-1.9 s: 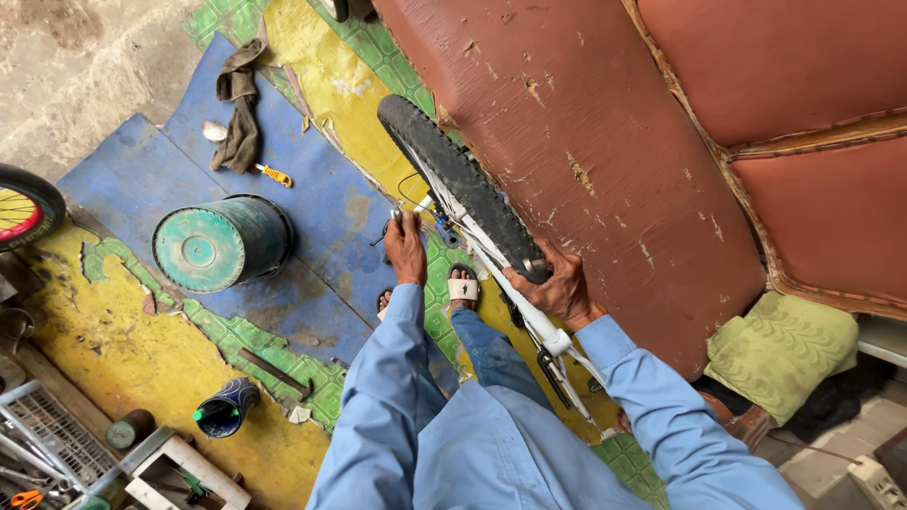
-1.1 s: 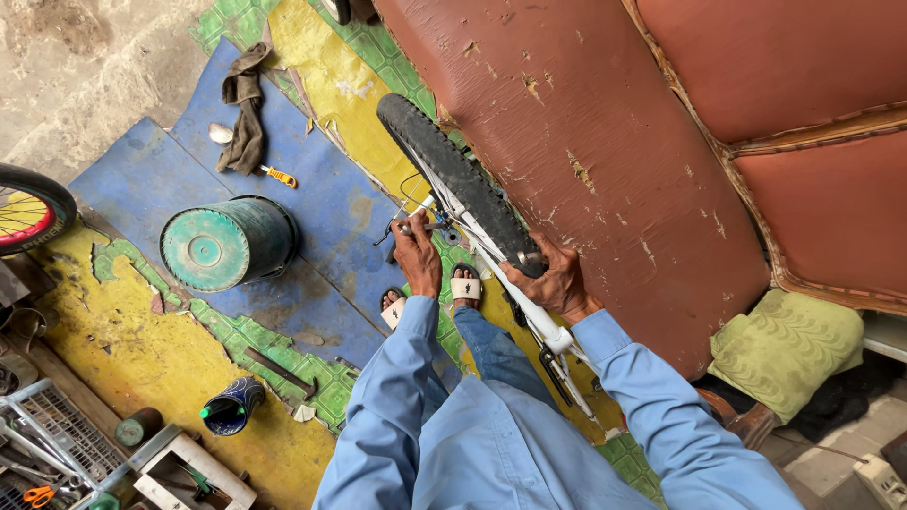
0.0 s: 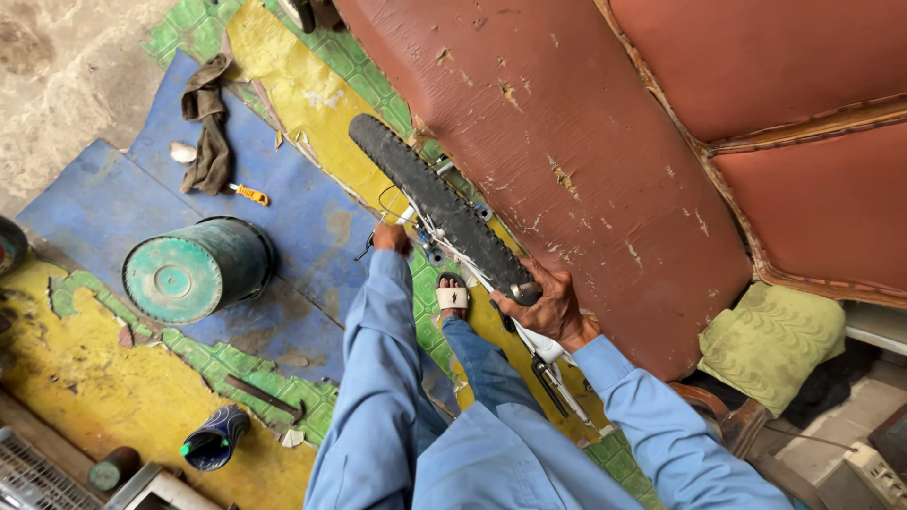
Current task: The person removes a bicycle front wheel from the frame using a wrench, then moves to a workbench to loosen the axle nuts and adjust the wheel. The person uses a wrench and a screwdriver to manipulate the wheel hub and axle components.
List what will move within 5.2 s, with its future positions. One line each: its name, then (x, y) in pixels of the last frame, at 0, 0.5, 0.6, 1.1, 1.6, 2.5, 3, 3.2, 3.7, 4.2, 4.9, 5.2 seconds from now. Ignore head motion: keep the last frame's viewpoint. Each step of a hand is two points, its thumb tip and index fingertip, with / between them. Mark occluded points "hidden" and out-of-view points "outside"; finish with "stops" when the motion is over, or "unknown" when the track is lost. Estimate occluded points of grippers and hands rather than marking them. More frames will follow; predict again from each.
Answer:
bicycle wheel with black tire and white spokes: (444, 210) (445, 213) (446, 214) (448, 219) (445, 216) (446, 220) (445, 220) (446, 220) (444, 224) (448, 236) stops
metal ring wrench: (526, 289) (528, 288) (529, 289) (528, 290) (525, 294) (525, 293) (521, 287) (522, 286) (520, 278) (499, 253) (502, 258) (514, 260)
slim metal wrench: (368, 245) (369, 264) (381, 262) (406, 269) (377, 225) (411, 259) (413, 257) (415, 255) (416, 257) (418, 256) (414, 253) (410, 260)
left hand: (400, 209)/(404, 225) (352, 246)/(373, 244) (357, 252)/(377, 244) (407, 255)/(408, 236) (356, 193)/(381, 208) (431, 251)/(425, 247) (427, 245)/(421, 250) (427, 242)/(424, 248) (428, 245)/(425, 250) (432, 244)/(426, 249) (424, 239)/(423, 254) (413, 244)/(426, 257)
right hand: (496, 296)/(510, 258) (497, 296)/(515, 261) (498, 297)/(516, 263) (498, 299)/(515, 266) (497, 302)/(513, 268) (499, 302)/(515, 267) (493, 299)/(512, 265) (493, 298)/(511, 266) (489, 295)/(507, 261) (472, 280)/(492, 255) (475, 287)/(497, 259) (486, 303)/(500, 261)

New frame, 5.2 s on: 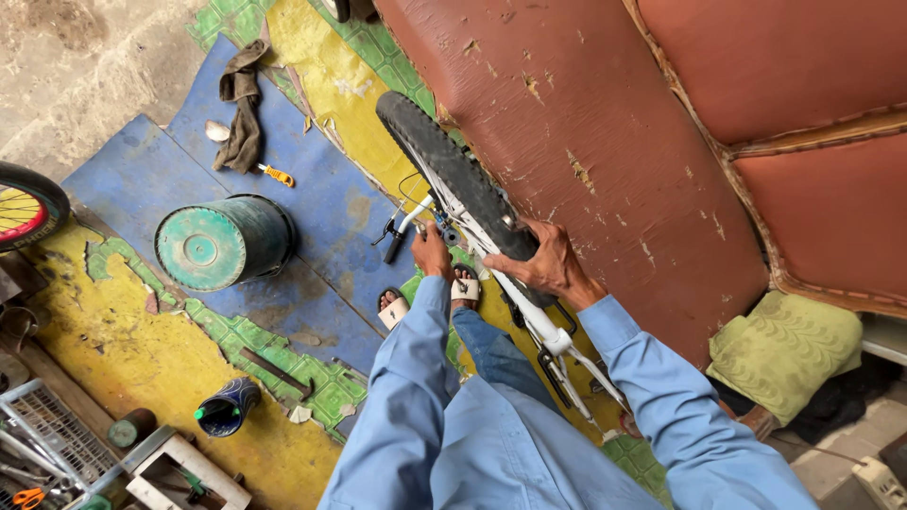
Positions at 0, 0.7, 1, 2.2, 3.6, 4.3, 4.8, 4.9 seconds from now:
bicycle wheel with black tire and white spokes: (462, 193) (452, 163) (487, 161) (346, 350) outside outside outside outside
metal ring wrench: (520, 225) (511, 201) (615, 191) (488, 278) outside outside outside outside
slim metal wrench: (422, 231) (417, 233) (415, 230) (307, 348) outside hidden hidden hidden
left hand: (426, 216)/(438, 230) (413, 216)/(426, 224) (410, 215)/(424, 222) (299, 325)/(321, 330) outside outside outside outside
right hand: (489, 264)/(506, 228) (489, 236)/(499, 217) (567, 248)/(568, 233) (453, 364)/(444, 332) outside outside outside outside

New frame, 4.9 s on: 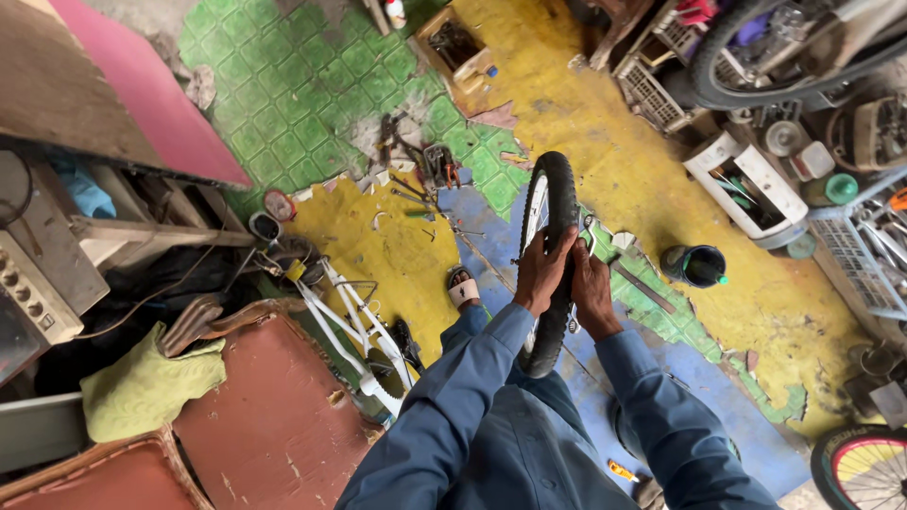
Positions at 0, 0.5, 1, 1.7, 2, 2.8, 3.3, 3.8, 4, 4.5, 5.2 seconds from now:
bicycle wheel with black tire and white spokes: (547, 264) (483, 193) (406, 131) (249, 50) outside outside outside outside outside outside outside
metal ring wrench: (588, 248) (515, 227) (518, 214) (520, 92) (447, 62) outside outside outside outside outside outside
left hand: (574, 230)/(565, 233) (503, 190)/(493, 183) (422, 144)/(412, 142) (236, 42)/(235, 53) outside outside outside outside outside outside outside
right hand: (582, 242)/(565, 268) (512, 204)/(502, 215) (516, 180)/(510, 187) (493, 73)/(513, 87) (425, 37)/(437, 59) outside outside outside outside outside outside

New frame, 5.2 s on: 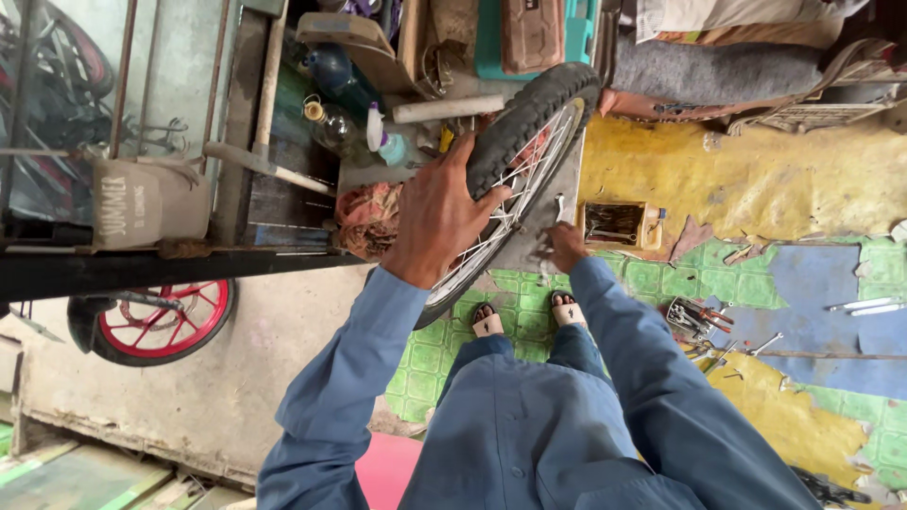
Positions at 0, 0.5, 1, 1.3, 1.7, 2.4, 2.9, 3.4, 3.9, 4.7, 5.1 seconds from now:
bicycle wheel with black tire and white spokes: (503, 198) (499, 180) (504, 179) (527, 172) (531, 172) (505, 196) (504, 211) (544, 249) (586, 289) hidden hidden
metal ring wrench: (553, 244) (527, 236) stops
left hand: (506, 192)/(466, 132) (507, 143)/(471, 108) (517, 155)/(479, 104) (545, 129)/(509, 85) (552, 114)/(518, 80) (518, 156)/(478, 112) (486, 196)/(467, 143) unknown
right hand: (544, 220)/(539, 215) (536, 217)/(542, 206) (560, 189)/(559, 183) (566, 219)/(564, 213) (583, 241)/(580, 235) (575, 315)/(580, 307) (602, 433)/(611, 434) (621, 500)/(626, 501) outside (626, 476)/(631, 482) (615, 457)/(616, 469)

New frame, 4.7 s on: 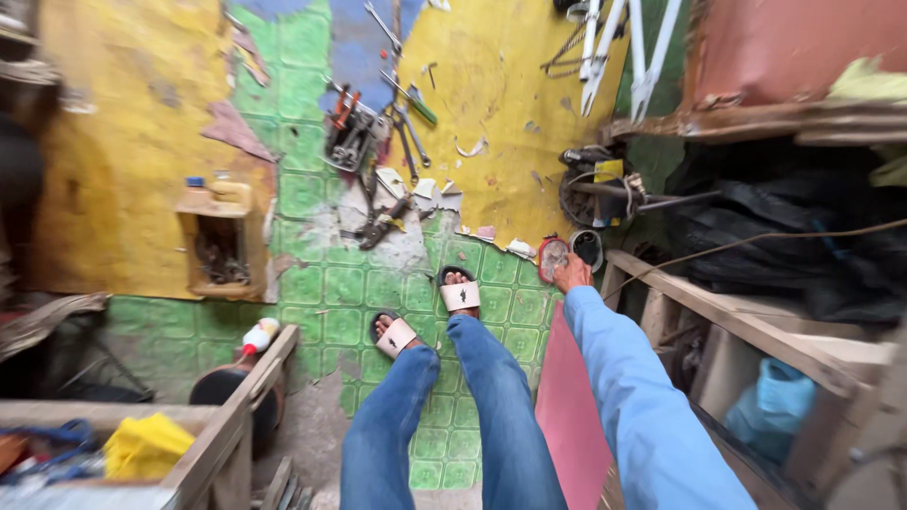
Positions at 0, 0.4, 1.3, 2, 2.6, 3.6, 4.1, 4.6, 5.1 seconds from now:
left hand: (423, 384)/(384, 360) (436, 331)/(408, 316) (352, 374)/(313, 376) outside outside outside outside outside outside
right hand: (553, 259)/(564, 244) (545, 233)/(561, 227) (465, 225)/(471, 224) outside outside outside outside outside outside

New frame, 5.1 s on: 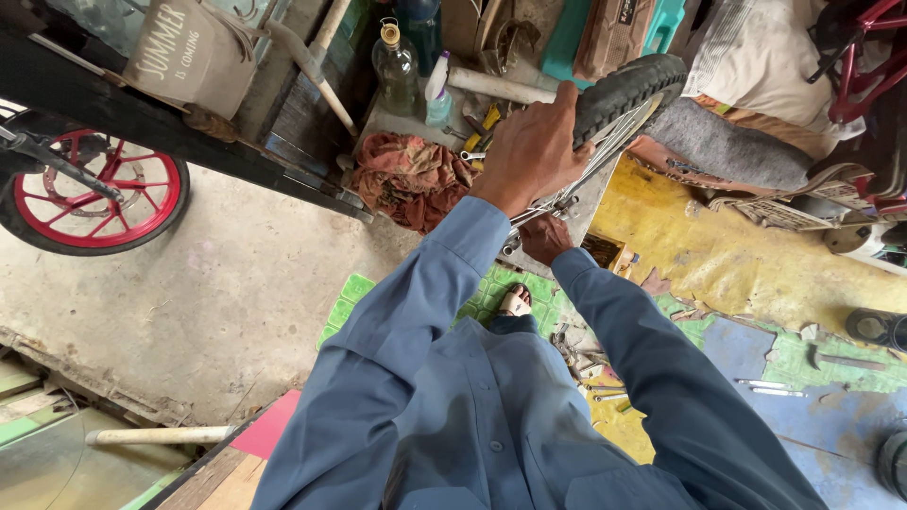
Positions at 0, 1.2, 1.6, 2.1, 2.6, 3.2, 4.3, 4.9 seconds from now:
left hand: (589, 145)/(564, 102) (591, 141)/(567, 102) (595, 144)/(572, 103) (586, 145)/(570, 76) (599, 130)/(575, 71) (602, 126)/(578, 75) (590, 132)/(568, 66) (592, 133)/(568, 62)

